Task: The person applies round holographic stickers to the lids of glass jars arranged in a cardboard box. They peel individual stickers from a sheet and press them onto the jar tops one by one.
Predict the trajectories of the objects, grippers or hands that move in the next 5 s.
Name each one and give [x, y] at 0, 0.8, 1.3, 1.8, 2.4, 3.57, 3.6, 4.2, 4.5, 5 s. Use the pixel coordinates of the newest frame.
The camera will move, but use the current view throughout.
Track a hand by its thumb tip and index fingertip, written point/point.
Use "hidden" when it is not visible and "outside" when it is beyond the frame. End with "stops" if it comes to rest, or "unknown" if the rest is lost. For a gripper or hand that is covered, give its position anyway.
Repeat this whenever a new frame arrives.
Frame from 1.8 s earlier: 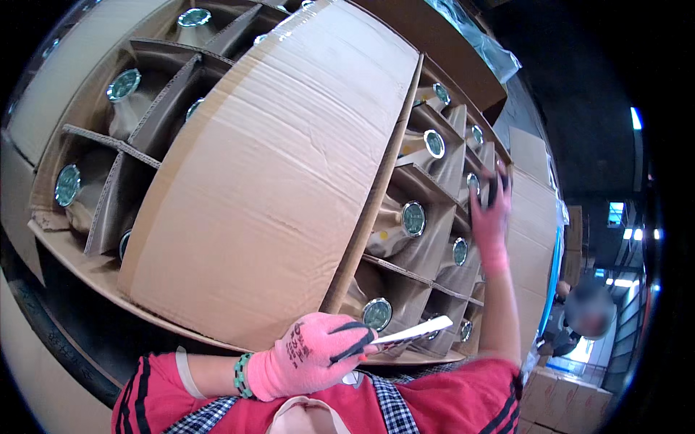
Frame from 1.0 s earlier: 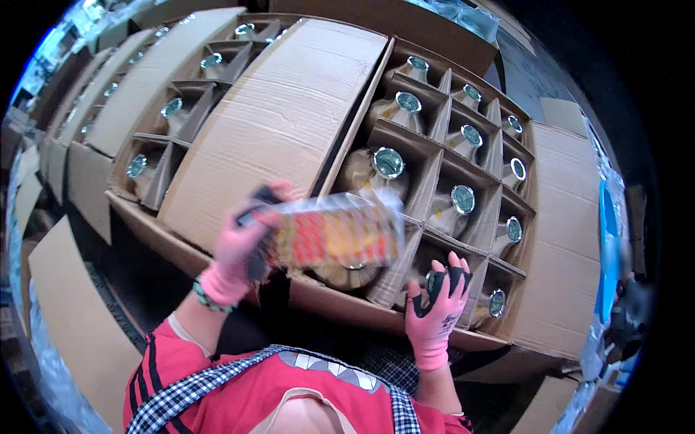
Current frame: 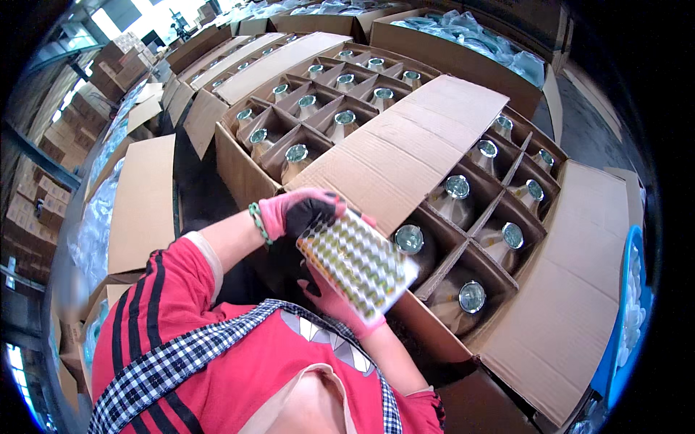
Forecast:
sheet of round holographic stickers: [356, 264] [197, 154] [169, 248] [155, 286] [223, 127] [236, 126] [233, 125] [250, 110] [236, 108] [241, 119]
left hand: [347, 215]/[363, 227] [171, 155]/[182, 153] [159, 236]/[154, 240] [148, 275]/[145, 274] [209, 115]/[217, 113] [225, 106]/[232, 110] [223, 104]/[231, 109] [248, 99]/[258, 104] [233, 99]/[245, 105] [240, 114]/[246, 112]
right hand: [305, 282]/[307, 252] [295, 278]/[295, 250] [278, 275]/[273, 250] [271, 205]/[285, 182] [303, 221]/[326, 193] [294, 207]/[303, 186] [294, 208]/[304, 186] [303, 220]/[327, 189] [224, 114]/[255, 98] [250, 122]/[257, 118]

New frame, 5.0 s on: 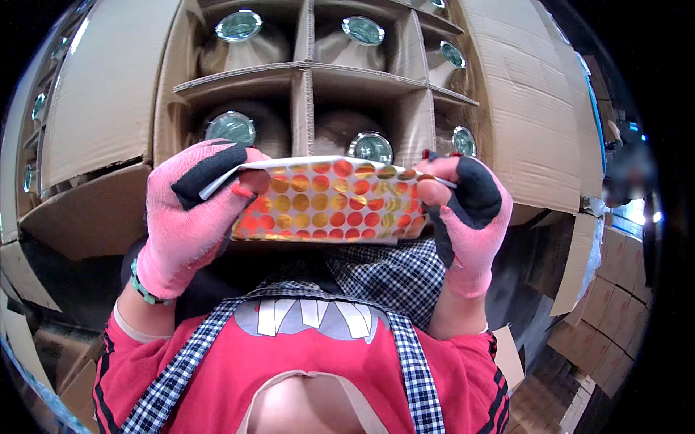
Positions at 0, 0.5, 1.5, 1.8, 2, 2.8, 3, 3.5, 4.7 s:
sheet of round holographic stickers: [328, 200] [354, 214] [344, 229] [340, 218] [339, 220] [250, 86] [257, 75] [261, 90] [278, 172]
round holographic sticker: hidden hidden hidden hidden [420, 202] [376, 201] [351, 179] [333, 181] [333, 181]
left hand: [257, 188]/[261, 164] [283, 199]/[295, 181] [279, 210]/[294, 182] [278, 203]/[295, 173] [278, 197]/[294, 170] [152, 122]/[150, 85] [142, 125]/[137, 84] [148, 112]/[149, 81] [209, 136]/[216, 100]
right hand: [418, 189]/[426, 169] [432, 199]/[444, 191] [430, 224]/[453, 190] [426, 215]/[439, 207] [428, 207]/[438, 196] [404, 199]/[408, 185] [371, 183]/[366, 172] [461, 126]/[499, 89] [401, 135]/[400, 112]

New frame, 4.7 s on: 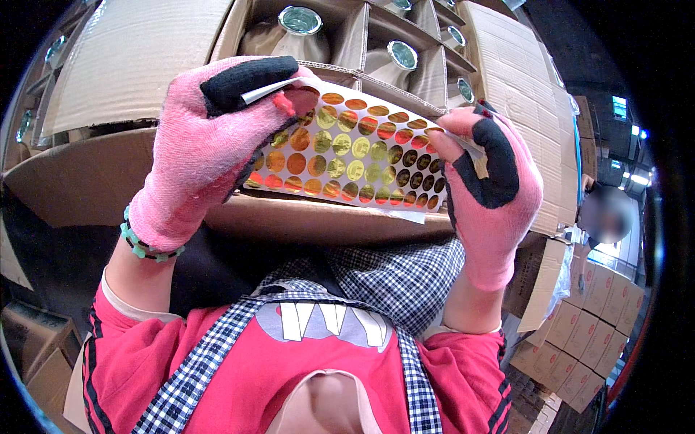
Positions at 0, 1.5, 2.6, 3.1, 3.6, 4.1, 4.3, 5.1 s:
sheet of round holographic stickers: [345, 152] [330, 88] [361, 184] [367, 194] [366, 195] [364, 193] [366, 196] [366, 183]
round holographic sticker: hidden hidden hidden hidden hidden hidden [432, 180] [461, 103]
left hand: [294, 103]/[302, 74] [261, 57]/[267, 37] [320, 152]/[319, 120] [338, 156]/[331, 138] [335, 169]/[322, 123] [336, 160]/[331, 130] [340, 156]/[337, 133] [325, 123]/[324, 112]
right hand: [442, 144]/[449, 126] [463, 112]/[514, 79] [421, 191]/[434, 183] [418, 188]/[436, 164] [413, 187]/[428, 174] [417, 196]/[432, 171] [417, 194]/[435, 169] [456, 99]/[462, 92]

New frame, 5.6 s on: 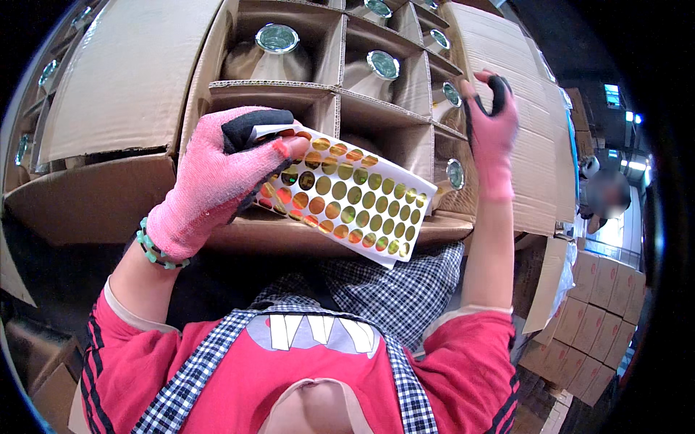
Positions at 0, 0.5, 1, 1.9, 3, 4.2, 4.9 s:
sheet of round holographic stickers: [342, 195] [335, 187] [339, 202] [335, 195] [342, 195] [324, 183] [329, 184]
round holographic sticker: hidden hidden hidden [387, 173] hidden [342, 80] [342, 80]
left hand: [298, 146]/[297, 136] [306, 162]/[307, 144] [314, 165]/[314, 149] [307, 160]/[308, 143] [318, 154]/[313, 149] [308, 146]/[305, 135] [301, 166]/[307, 142]
right hand: [456, 93]/[470, 78] [391, 183]/[403, 170] [393, 186]/[404, 167] [397, 184]/[404, 168] [375, 62]/[374, 39] [378, 158]/[387, 154] [379, 175]/[387, 160]

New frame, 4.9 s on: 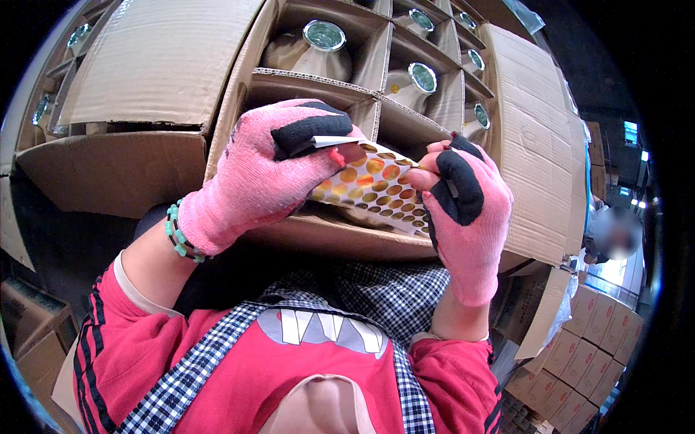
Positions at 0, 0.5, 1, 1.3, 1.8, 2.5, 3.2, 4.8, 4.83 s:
sheet of round holographic stickers: [367, 184] [371, 185] [367, 182] [369, 180] [364, 242] [379, 176] [376, 170] [296, 168] [300, 168]
round holographic sticker: hidden hidden hidden [415, 164] [348, 98] [288, 54] stops
left hand: [343, 162]/[352, 140] [345, 168]/[359, 152] [346, 154]/[352, 133] [345, 147]/[351, 128] [352, 204]/[363, 193] [349, 137]/[347, 126] [344, 116]/[342, 119] [248, 133]/[258, 119] [253, 134]/[262, 121]
right hand: [414, 183]/[424, 170] [416, 185]/[432, 177] [423, 181]/[431, 169] [427, 179]/[433, 171] [325, 55]/[330, 42] [393, 80]/[411, 43] [422, 155]/[434, 136] [358, 165]/[349, 122] [359, 167]/[350, 124]

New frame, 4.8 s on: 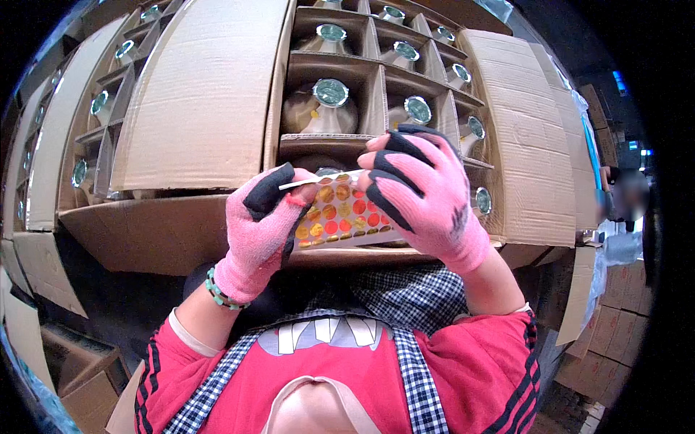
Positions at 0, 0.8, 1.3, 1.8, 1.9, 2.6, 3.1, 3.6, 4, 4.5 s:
sheet of round holographic stickers: [342, 209] [313, 161] [303, 162] [289, 182] [285, 181] [288, 182] [285, 185] [284, 182] [319, 174] [318, 172]
left hand: [308, 191]/[311, 180] [248, 165]/[247, 152] [248, 161]/[250, 151] [267, 161]/[269, 154] [265, 160]/[269, 153] [268, 167]/[267, 157] stops
right hand: [378, 202]/[369, 178] [447, 75]/[446, 65] [363, 142]/[370, 115] [312, 164]/[302, 136] [303, 160]/[293, 139] [306, 158]/[308, 143] [301, 160]/[304, 145] [304, 165]/[299, 147] [389, 49]/[395, 40] [386, 39]/[393, 28]

